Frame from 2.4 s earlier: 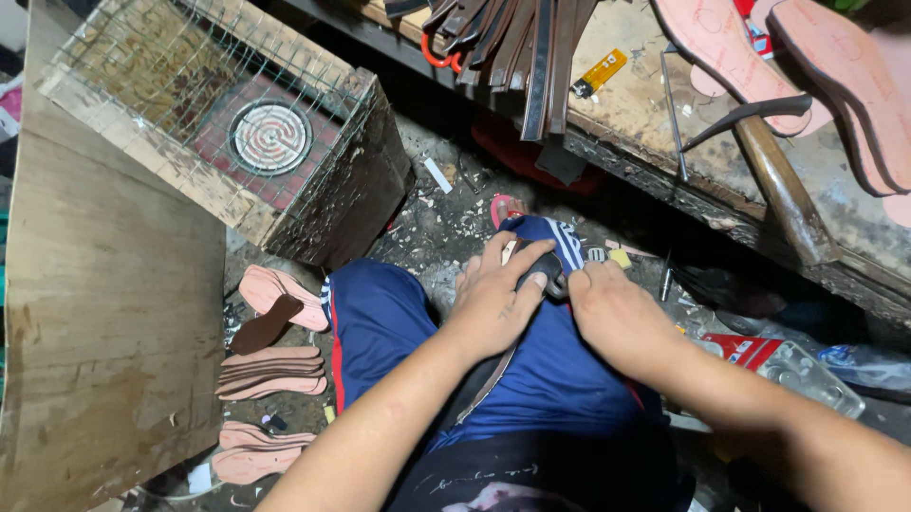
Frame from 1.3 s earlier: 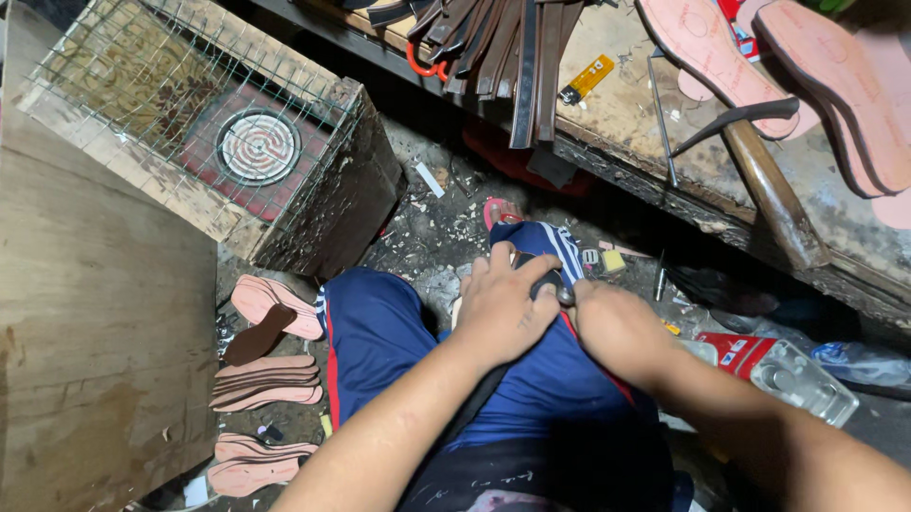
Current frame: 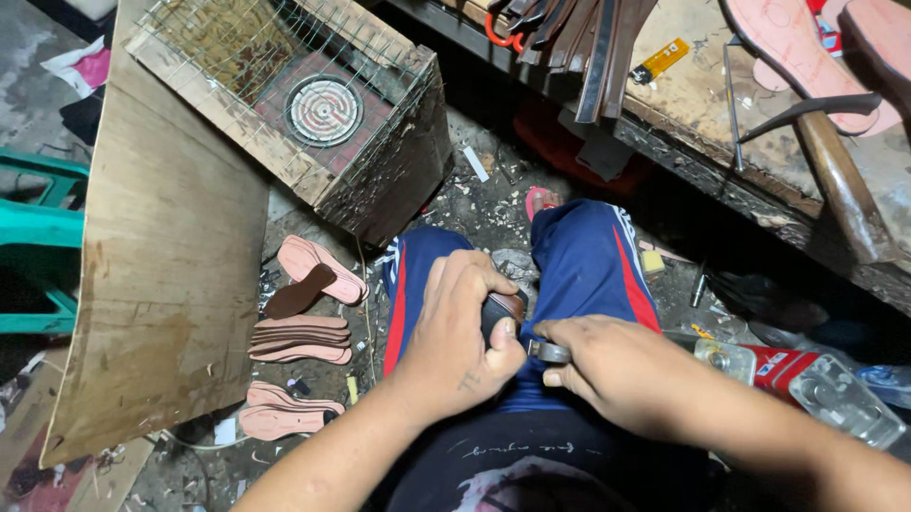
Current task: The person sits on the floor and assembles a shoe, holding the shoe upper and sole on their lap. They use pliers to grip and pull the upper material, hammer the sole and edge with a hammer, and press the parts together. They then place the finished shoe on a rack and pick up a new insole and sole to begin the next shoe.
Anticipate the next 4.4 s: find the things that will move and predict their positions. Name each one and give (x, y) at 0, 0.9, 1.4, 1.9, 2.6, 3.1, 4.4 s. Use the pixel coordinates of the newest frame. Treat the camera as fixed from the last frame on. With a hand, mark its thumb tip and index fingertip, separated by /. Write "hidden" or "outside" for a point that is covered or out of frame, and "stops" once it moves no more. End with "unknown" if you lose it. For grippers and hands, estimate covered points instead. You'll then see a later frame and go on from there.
black shoe on a wooden last: (498, 320) (494, 320) (552, 297) (498, 273) (492, 281) (499, 276) (487, 278)
metal pincer pliers: (552, 351) (543, 341) (626, 400) stops
wooden-handled hammer: (830, 164) (830, 164) (830, 164) (823, 180) (649, 281) (799, 279) (639, 283)
left hand: (509, 327)/(503, 284) (512, 320)/(501, 278) (569, 329)/(576, 224) (558, 304)/(557, 224) (563, 311)/(555, 248) (566, 311)/(553, 253) (565, 292)/(550, 253)
right hand: (546, 379)/(537, 340) (559, 362)/(561, 332) (724, 275)/(759, 239) (807, 234)/(832, 215) (652, 335)/(677, 311) (713, 307)/(719, 299) (664, 340)/(688, 331)

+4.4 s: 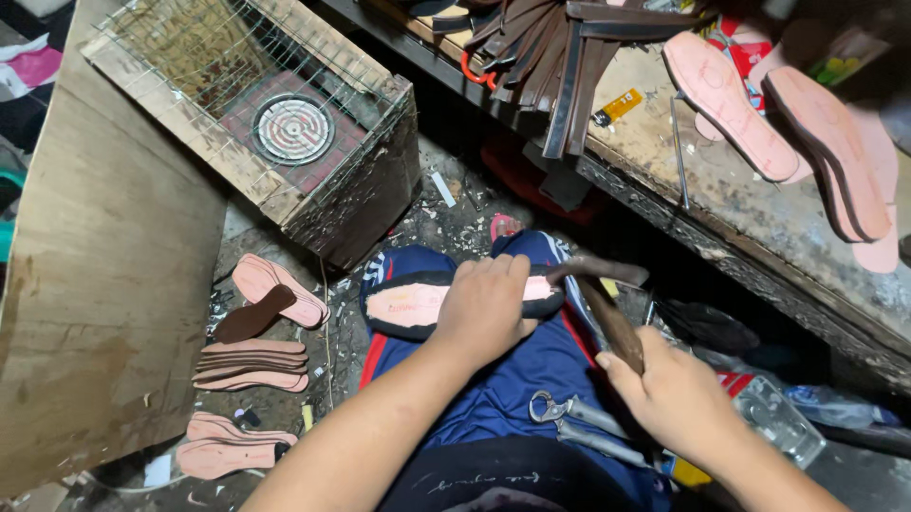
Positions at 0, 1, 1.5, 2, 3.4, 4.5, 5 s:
black shoe on a wooden last: (458, 303) (466, 296) (443, 304) (426, 357) (517, 265) (489, 298) (483, 278)
wooden-handled hammer: (605, 310) (576, 334) (583, 326) (563, 286) (500, 284) (559, 251) (596, 274)
left hand: (534, 318)/(520, 280) (499, 319)/(472, 255) (479, 325)/(440, 257) (371, 275)/(430, 241) (415, 223)/(438, 235) (487, 319)/(465, 284) (487, 278)/(451, 264)
right hand: (625, 366)/(646, 356) (612, 375)/(610, 304) (610, 371)/(620, 306) (591, 337)/(588, 283) (532, 328)/(549, 314) (576, 300)/(578, 258) (601, 319)/(611, 277)

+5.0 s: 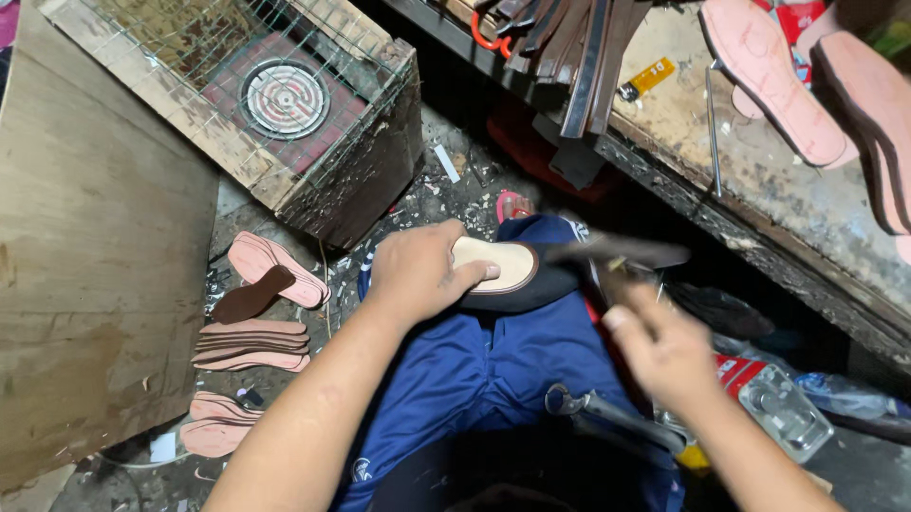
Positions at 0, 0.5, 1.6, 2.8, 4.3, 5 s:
black shoe on a wooden last: (491, 270) (492, 261) (492, 280) (482, 298) (452, 293) (394, 311)
wooden-handled hammer: (619, 277) (576, 308) (662, 290) (631, 306) (601, 319) (523, 285)
left hand: (497, 271)/(458, 254) (487, 260)/(449, 243) (493, 288)/(451, 275) (500, 345)/(498, 261) (471, 314)/(467, 256) (419, 334)/(398, 291)
right hand: (616, 314)/(628, 270) (577, 337)/(583, 310) (647, 323)/(662, 285) (636, 349)/(647, 300) (597, 357)/(600, 301) (524, 323)/(534, 258)

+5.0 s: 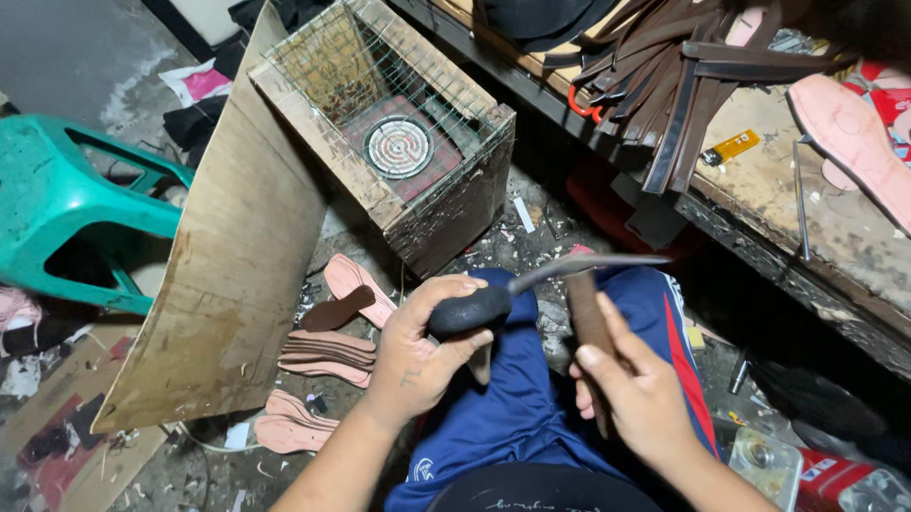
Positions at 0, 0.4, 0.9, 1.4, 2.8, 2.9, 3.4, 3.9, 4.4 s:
black shoe on a wooden last: (470, 316) (450, 323) (514, 384) (532, 314) (447, 274) (442, 277) (435, 281) (479, 254) (497, 257)
metal pincer pliers: (671, 468) (671, 468) (671, 468) (671, 468) (671, 468) (671, 468) (664, 416) (482, 299) (520, 301)
wooden-handled hammer: (588, 313) (588, 325) (653, 328) (704, 336) (871, 231) stops
left hand: (488, 341)/(477, 297) (397, 287)/(422, 246) (543, 439)/(545, 360) (592, 349)/(579, 311) (458, 265)/(438, 223) (450, 271)/(425, 227) (407, 226)/(438, 208) (449, 214)/(497, 210) (490, 240)/(526, 235)
right hand: (584, 355)/(599, 298) (585, 371)/(587, 325) (620, 375)/(622, 348) (701, 398)/(728, 345) (807, 345)/(831, 324) (776, 374)/(796, 359) (656, 426)/(665, 396) (513, 327)/(488, 330) (540, 352)/(518, 359)

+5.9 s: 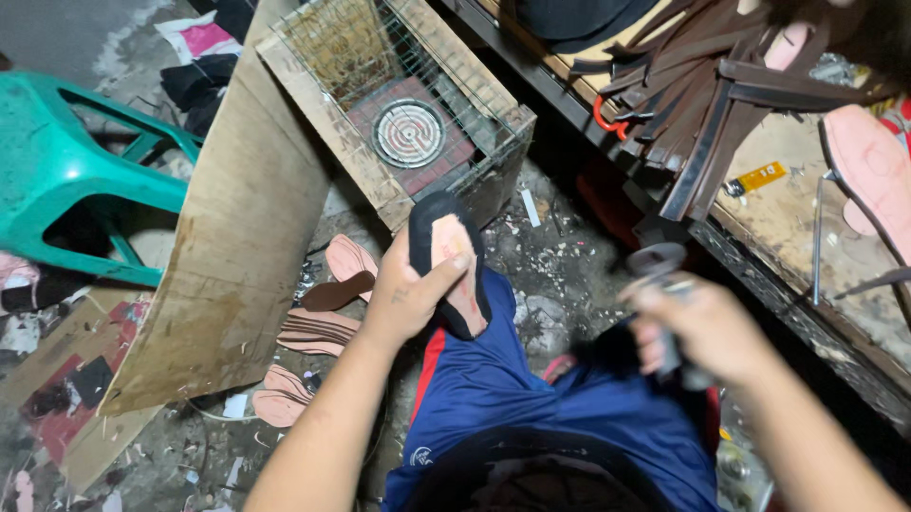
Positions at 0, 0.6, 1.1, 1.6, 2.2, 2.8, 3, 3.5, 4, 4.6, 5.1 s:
black shoe on a wooden last: (450, 265) (487, 352) (523, 286) (487, 293) (481, 347) (463, 337) (463, 331) (473, 321) (492, 297) stops
metal pincer pliers: (666, 306) (799, 200) (800, 229) stops
black strap with brown edges: (797, 80) (797, 80) (797, 80) (797, 80) (797, 80) (797, 80) (797, 80) (765, 79) (823, 135) (670, 255) (565, 239)
black strap with brown edges: (787, 98) (787, 98) (787, 98) (787, 98) (787, 98) (787, 98) (787, 98) (787, 98) (787, 98) (711, 130) (786, 113)
left hand: (460, 259)/(446, 209) (465, 301)/(490, 255) (449, 212)/(482, 192) (430, 248)/(517, 248) (470, 320)/(469, 294) (460, 348)/(427, 308) (465, 347)/(429, 305) (476, 346)/(441, 301) (592, 293)/(601, 281) (619, 294)/(633, 279) (498, 330)/(507, 318)
right hand: (651, 297)/(639, 305) (772, 210)/(829, 186) (606, 318)/(538, 318) (578, 369)/(556, 328) (519, 426)/(503, 371) (635, 200)/(643, 179) (741, 125)/(756, 80) (799, 98)/(794, 73) (734, 229)/(718, 204) (711, 172)/(741, 164) (787, 121)/(813, 123)

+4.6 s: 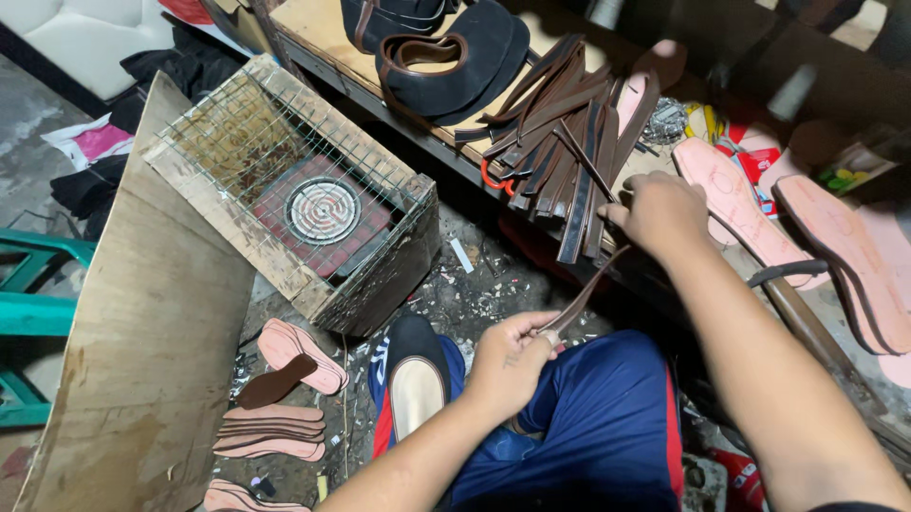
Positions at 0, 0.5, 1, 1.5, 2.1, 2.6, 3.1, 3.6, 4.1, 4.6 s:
black shoe on a wooden last: (416, 381) (416, 381) (416, 381) (416, 381) (416, 381) (416, 381) (415, 409) (446, 453) (491, 414) (482, 413)
black strap with brown edges: (584, 296) (481, 303) (534, 325) (428, 387) (389, 389) (427, 393) (434, 394) (470, 445) (495, 427) (506, 412)
black strap with brown edges: (595, 174) (650, 152) (647, 170) stops
left hand: (553, 337)/(563, 319) (441, 404)/(448, 388) (459, 416)/(437, 362) (423, 368)/(436, 349) (340, 335)/(364, 341) (371, 408)/(385, 413) (401, 408)/(424, 402) (432, 425)/(492, 417) (476, 421)/(463, 349) (513, 424)/(489, 334)
right hand: (607, 207)/(630, 194) (656, 154)/(678, 152) (508, 346)/(488, 320) (484, 413)/(484, 416) (503, 431)/(520, 445) (499, 396)/(503, 411) (492, 396)/(475, 399) (525, 432)/(505, 428) (548, 435)/(524, 398) (536, 374)/(525, 355)

